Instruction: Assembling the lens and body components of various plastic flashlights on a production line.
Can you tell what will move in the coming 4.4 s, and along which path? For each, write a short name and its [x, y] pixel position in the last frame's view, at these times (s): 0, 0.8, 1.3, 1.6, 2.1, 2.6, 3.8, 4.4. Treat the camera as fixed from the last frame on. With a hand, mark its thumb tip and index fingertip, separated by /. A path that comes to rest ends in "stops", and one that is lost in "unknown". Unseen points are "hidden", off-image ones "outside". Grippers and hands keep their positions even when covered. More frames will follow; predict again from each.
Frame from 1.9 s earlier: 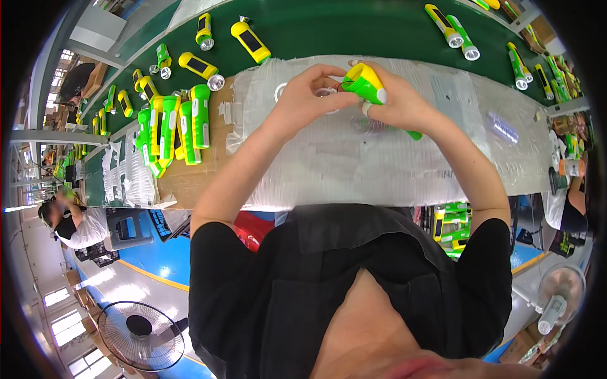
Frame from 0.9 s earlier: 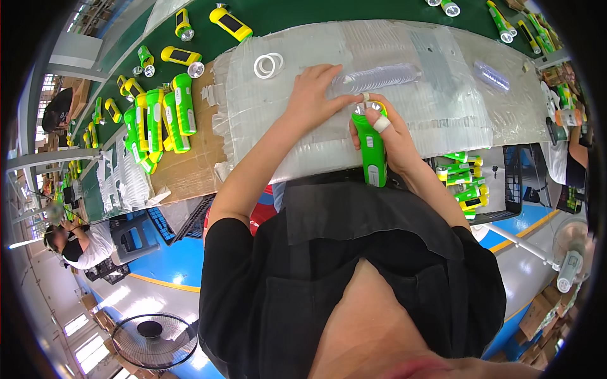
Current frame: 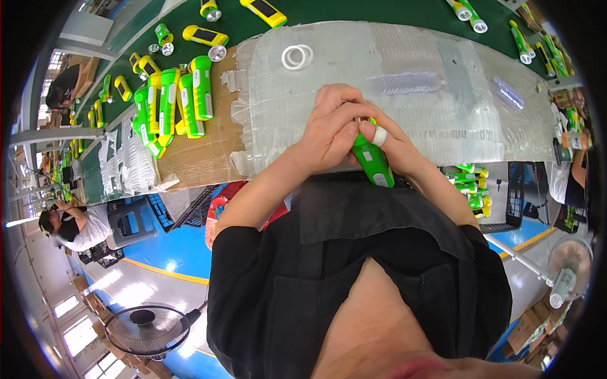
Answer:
green and yellow flashlight: [371, 154] [362, 142] [350, 123] [347, 121] [345, 86] [342, 90] [365, 93] [362, 90]
white plastic lens ring: [294, 58] [294, 58] [294, 58] [294, 58] [294, 58] [318, 54] [378, 65] [374, 53]
left hand: [355, 123]/[371, 105] [360, 115]/[380, 99] [331, 95]/[347, 71] [333, 101]/[350, 79] [304, 65]/[288, 47] [324, 80]/[318, 59] [383, 91]/[373, 59] [380, 78]/[375, 51]
right hand: [362, 122]/[345, 112] [352, 129]/[342, 104] [341, 107]/[328, 81] [338, 111]/[328, 80] [339, 62]/[330, 47] [331, 71]/[321, 52] [395, 80]/[381, 54] [366, 65]/[373, 42]

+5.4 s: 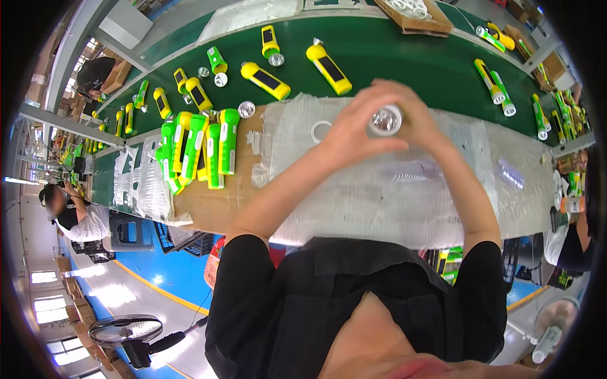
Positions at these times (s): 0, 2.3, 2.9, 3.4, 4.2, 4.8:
green and yellow flashlight: [384, 121] [475, 84] stops
yellow and green solar flashlight: [329, 69] [400, 237] [380, 215] [364, 184] [380, 202] [387, 209]
white plastic lens ring: [384, 119] [483, 98] stops
white plastic lens ring: [322, 132] [322, 132] [322, 132] [342, 131] [387, 162] [392, 173]
left hand: [394, 131]/[389, 90] [388, 194]/[398, 171] [356, 160]/[360, 132] [342, 151]/[340, 133] [382, 190]/[382, 159] [392, 190]/[387, 169]
right hand: [383, 118]/[378, 87] [404, 199]/[391, 186] [383, 177]/[370, 161] [356, 157]/[349, 140] [396, 173]/[400, 147] [392, 190]/[401, 162]

